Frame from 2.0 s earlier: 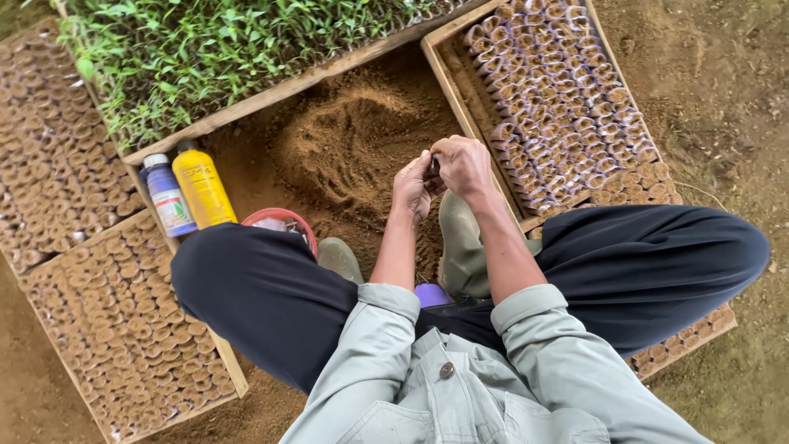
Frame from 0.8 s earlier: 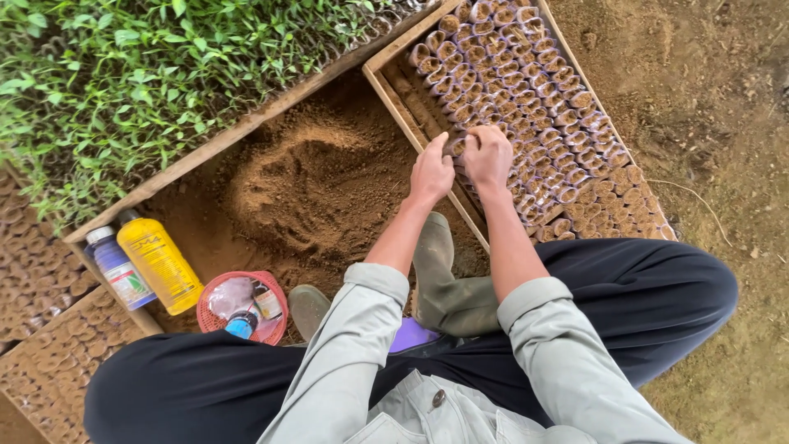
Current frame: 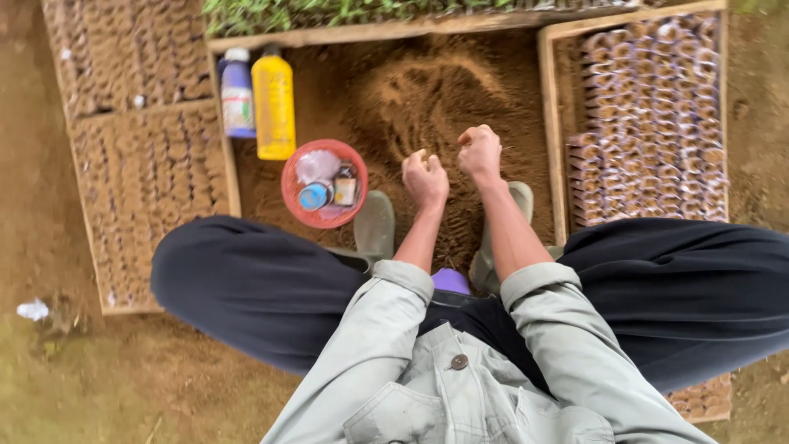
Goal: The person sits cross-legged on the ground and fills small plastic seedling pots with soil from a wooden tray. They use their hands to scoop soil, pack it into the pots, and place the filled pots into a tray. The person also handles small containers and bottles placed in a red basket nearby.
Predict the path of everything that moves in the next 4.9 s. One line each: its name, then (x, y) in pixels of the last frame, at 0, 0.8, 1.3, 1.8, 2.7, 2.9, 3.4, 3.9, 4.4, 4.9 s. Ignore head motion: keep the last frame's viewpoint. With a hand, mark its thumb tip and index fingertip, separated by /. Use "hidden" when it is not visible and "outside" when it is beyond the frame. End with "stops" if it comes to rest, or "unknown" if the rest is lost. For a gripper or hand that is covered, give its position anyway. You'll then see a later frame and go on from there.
small clear plastic seedling pot: hidden hidden hidden hidden (335, 143) (350, 136) (410, 117) (425, 124) (427, 126) (427, 135)
left hand: (432, 159)/(426, 153) (368, 173)/(368, 170) (355, 175)/(354, 174) (356, 177)/(354, 174) (354, 182)/(354, 179) (360, 172)/(360, 171) (401, 138)/(395, 136) (421, 134)/(424, 137) (425, 132)/(428, 141) (430, 132)/(430, 143)
right hand: (464, 145)/(459, 144) (342, 156)/(338, 149) (345, 151)/(352, 151) (346, 145)/(352, 142) (351, 144)/(349, 143) (367, 138)/(365, 145) (423, 123)/(422, 134) (443, 128)/(441, 136) (438, 118)/(436, 123) (444, 123)/(444, 119)

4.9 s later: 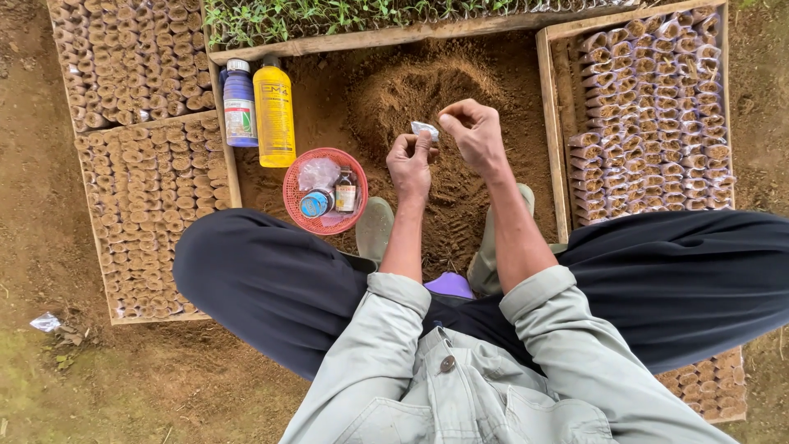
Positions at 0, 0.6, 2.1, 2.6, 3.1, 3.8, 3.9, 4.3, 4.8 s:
small clear plastic seedling pot: (424, 132) (429, 134) (430, 131) (432, 145) (430, 153) (416, 149) (412, 151) (401, 154) (416, 151)
left hand: (427, 129)/(428, 140) (436, 133)/(438, 145) (407, 133)/(402, 129) (420, 133)/(421, 138) (419, 139)/(421, 138) (399, 144)/(404, 141) (397, 146)/(401, 144) (386, 149)/(391, 147) (397, 145)/(401, 143)
right hand: (440, 119)/(440, 116) (436, 132)/(436, 135) (438, 138)/(436, 139) (434, 144)/(436, 143) (439, 150)/(436, 142) (443, 136)/(440, 131) (432, 137)/(430, 119) (432, 173)/(429, 168) (440, 138)/(438, 133)

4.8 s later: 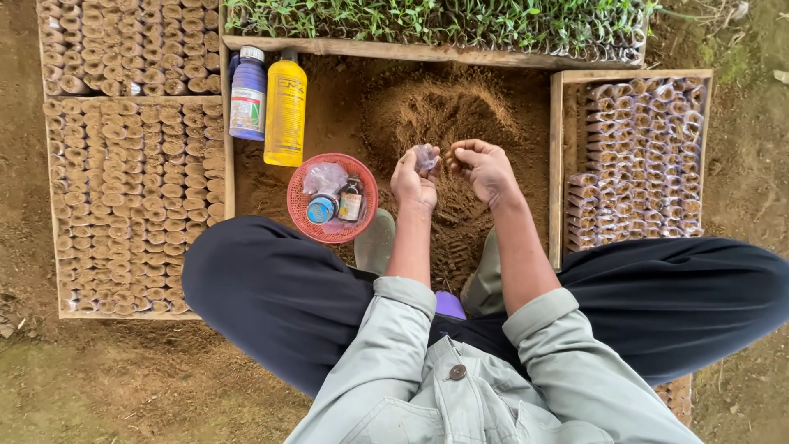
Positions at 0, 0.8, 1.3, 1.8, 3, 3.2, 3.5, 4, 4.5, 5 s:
left hand: (407, 150)/(412, 149) (414, 151)/(415, 153) (416, 154)/(420, 156) (407, 156)/(416, 154) (414, 151)/(418, 148) (415, 151)/(419, 148) (416, 151)/(420, 149) (413, 150)/(419, 150) (421, 149)/(433, 154) (426, 151)/(436, 152)
right hand: (457, 149)/(455, 144) (448, 152)/(442, 146) (446, 155)/(439, 146) (437, 185)/(446, 167) (442, 159)/(435, 150) (442, 161)/(430, 152) (438, 163)/(427, 156) (436, 157)/(432, 140) (440, 151)/(441, 145) (440, 151)/(438, 149)

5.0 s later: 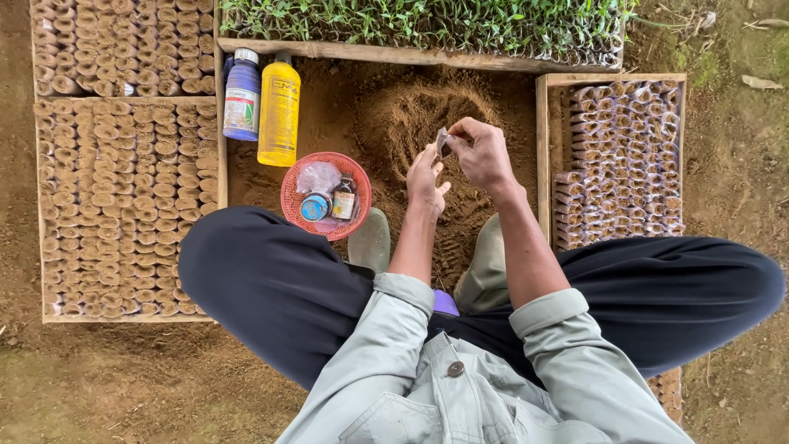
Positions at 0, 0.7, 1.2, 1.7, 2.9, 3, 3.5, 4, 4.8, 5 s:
small clear plastic seedling pot: (443, 143) (438, 149) (431, 137) (415, 128) (418, 135) (418, 135) (422, 136) (430, 139) (429, 140) (420, 143)
left hand: (429, 144)/(437, 145) (425, 140)/(428, 145) (420, 135)/(425, 138) (400, 126)/(409, 126) (405, 131)/(417, 132) (406, 132)/(418, 133) (408, 134)/(421, 135) (415, 133)/(427, 131) (414, 135)/(426, 134) (403, 138)/(415, 134)
right hand: (447, 139)/(445, 137) (444, 148)/(443, 143) (445, 135)/(442, 130) (425, 146)/(424, 124) (441, 135)/(428, 122) (441, 137)/(425, 124) (427, 150)/(425, 142) (435, 137)/(435, 122) (442, 132)/(443, 114) (455, 126)/(455, 115)

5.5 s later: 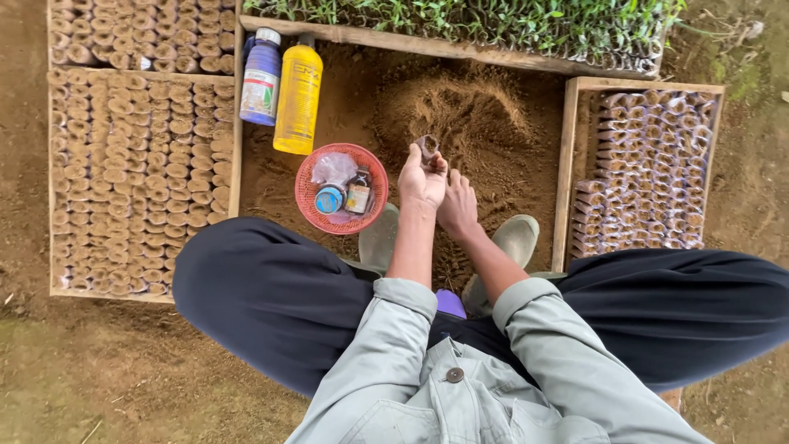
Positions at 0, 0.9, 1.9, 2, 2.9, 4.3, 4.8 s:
small clear plastic seedling pot: (428, 149) (438, 149) (433, 147) (434, 149) (441, 150) (455, 159) (521, 161)
left hand: (410, 143)/(419, 149) (422, 137)/(436, 138) (424, 137)/(438, 138) (422, 138)/(435, 141) (429, 142)/(442, 138) (441, 144)/(452, 137) (500, 154)/(507, 145)
right hand: (439, 195)/(443, 176) (453, 138)/(452, 130) (455, 133)/(445, 123) (451, 136)/(443, 131) (442, 165)/(450, 158) (457, 149)/(453, 142) (525, 156)/(520, 147)

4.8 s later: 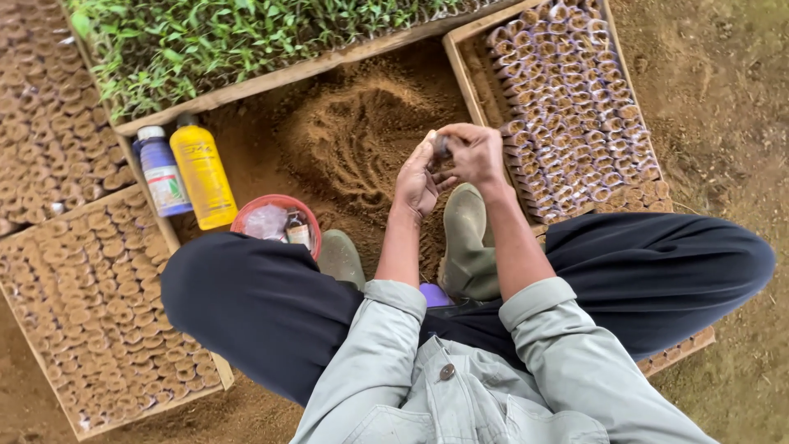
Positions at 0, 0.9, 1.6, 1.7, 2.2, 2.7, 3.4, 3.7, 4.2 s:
small clear plastic seedling pot: (441, 147) (496, 112) stops
small clear plastic seedling pot: hidden hidden hidden hidden hidden hidden (274, 180) (295, 164) (298, 177)
left hand: (427, 143)/(432, 131) (373, 141)/(377, 140) (358, 169)/(353, 165) (365, 176)/(354, 166) (345, 182)/(343, 177) (339, 191)/(345, 188) (327, 186)/(329, 187) (286, 187)/(302, 184) (291, 194)/(294, 196)
right hand: (445, 140)/(436, 134) (504, 107)/(499, 105) (465, 94)/(465, 92) (429, 109)/(426, 107) (330, 141)/(353, 149) (297, 195)/(297, 193) (286, 173)/(284, 174) (305, 158)/(303, 157) (309, 172)/(310, 171)

